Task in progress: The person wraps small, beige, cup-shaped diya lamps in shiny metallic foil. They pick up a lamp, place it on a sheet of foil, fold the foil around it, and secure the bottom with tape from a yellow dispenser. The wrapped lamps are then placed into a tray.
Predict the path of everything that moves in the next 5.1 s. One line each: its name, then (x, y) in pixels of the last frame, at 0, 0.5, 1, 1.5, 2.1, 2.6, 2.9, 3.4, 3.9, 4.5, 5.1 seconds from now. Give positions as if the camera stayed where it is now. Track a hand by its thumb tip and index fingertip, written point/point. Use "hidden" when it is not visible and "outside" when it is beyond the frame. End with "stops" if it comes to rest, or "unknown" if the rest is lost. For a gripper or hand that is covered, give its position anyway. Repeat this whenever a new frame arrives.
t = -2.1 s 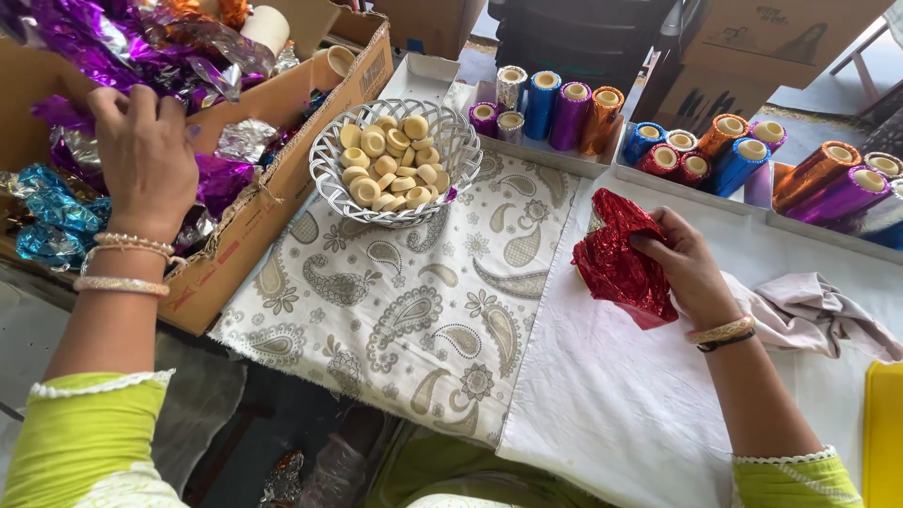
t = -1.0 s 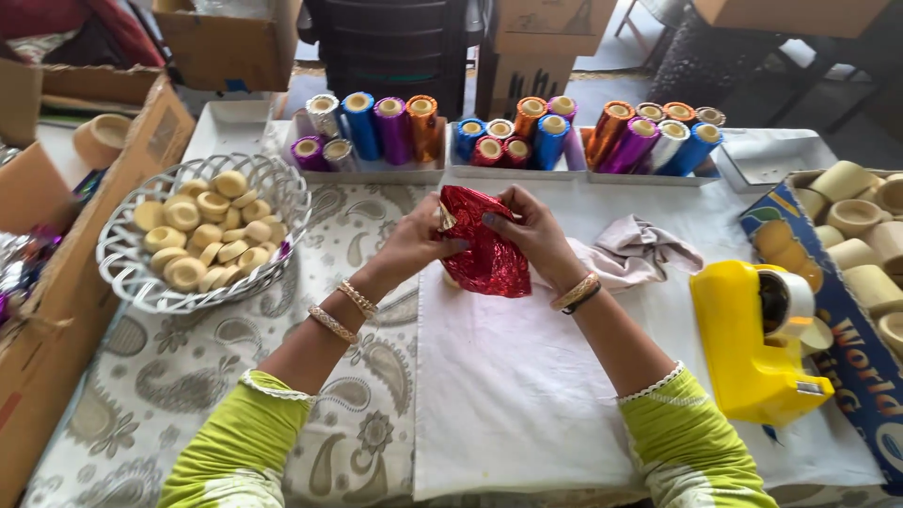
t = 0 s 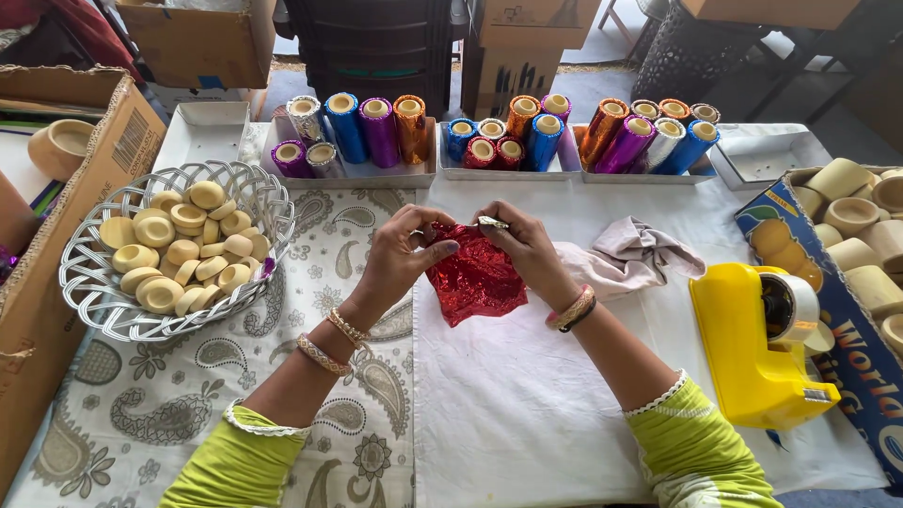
red and silver foil sheet: (474, 272) (476, 278) (483, 272) (466, 244) (443, 227) (394, 178) (420, 240) (440, 294) (455, 307) (449, 268) (450, 264)
pale pink cloth rag: (629, 258) (629, 258) (629, 258) (629, 258) (618, 264) (648, 258) stops
left hand: (456, 246)/(452, 226) (448, 240)/(446, 226) (445, 249)/(447, 225) (403, 211)/(397, 205) (383, 207)/(393, 177) (369, 204)/(386, 178) (489, 295)/(496, 273) (460, 261)/(447, 239) (458, 244)/(451, 233) (408, 211)/(402, 218) (403, 233)/(410, 231)
right hand: (484, 228)/(479, 226) (480, 227)/(473, 235) (488, 229)/(491, 220) (526, 187)/(517, 202) (550, 276)/(542, 243) (545, 214)/(542, 213) (476, 248)/(465, 217) (478, 280)/(460, 245) (479, 237)/(474, 227) (507, 220)/(504, 231) (493, 255)/(489, 225)

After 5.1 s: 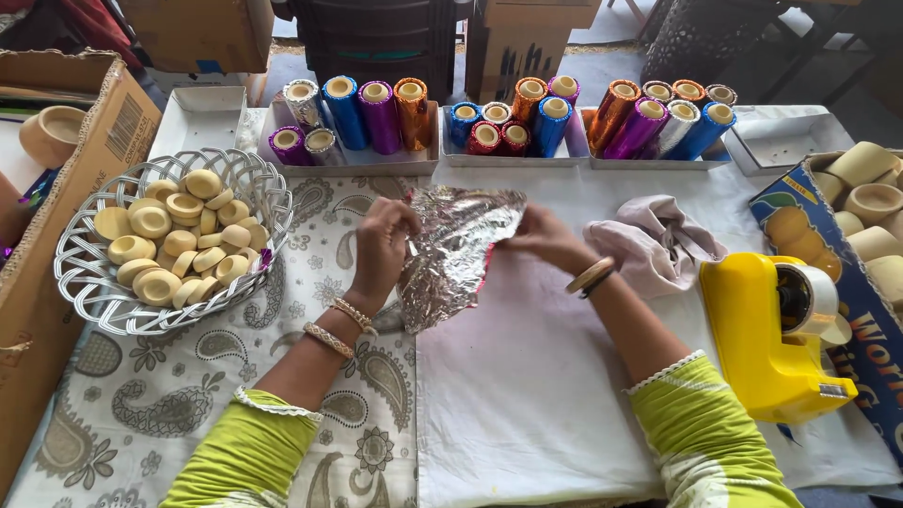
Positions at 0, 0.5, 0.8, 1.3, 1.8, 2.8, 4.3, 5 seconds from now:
red and silver foil sheet: (454, 251) (484, 273) (480, 269) (473, 259) (476, 255) (464, 232) (477, 235) (471, 232)
beige cup-shaped diya lamp: hidden (510, 197) (485, 243) (476, 243) (476, 243) hidden hidden hidden
left hand: (406, 220)/(413, 218) (450, 256)/(458, 218) (449, 262)/(448, 208) (431, 257)/(433, 205) (419, 274)/(453, 253) (422, 213)/(423, 230) (469, 271)/(475, 225) (466, 265)/(467, 222)
right hand: (498, 243)/(494, 211) (510, 219)/(528, 166) (478, 271)/(479, 224) (477, 266)/(473, 228) (481, 261)/(481, 233) (480, 242)/(497, 230) (497, 222)/(502, 213) (475, 263)/(469, 220)

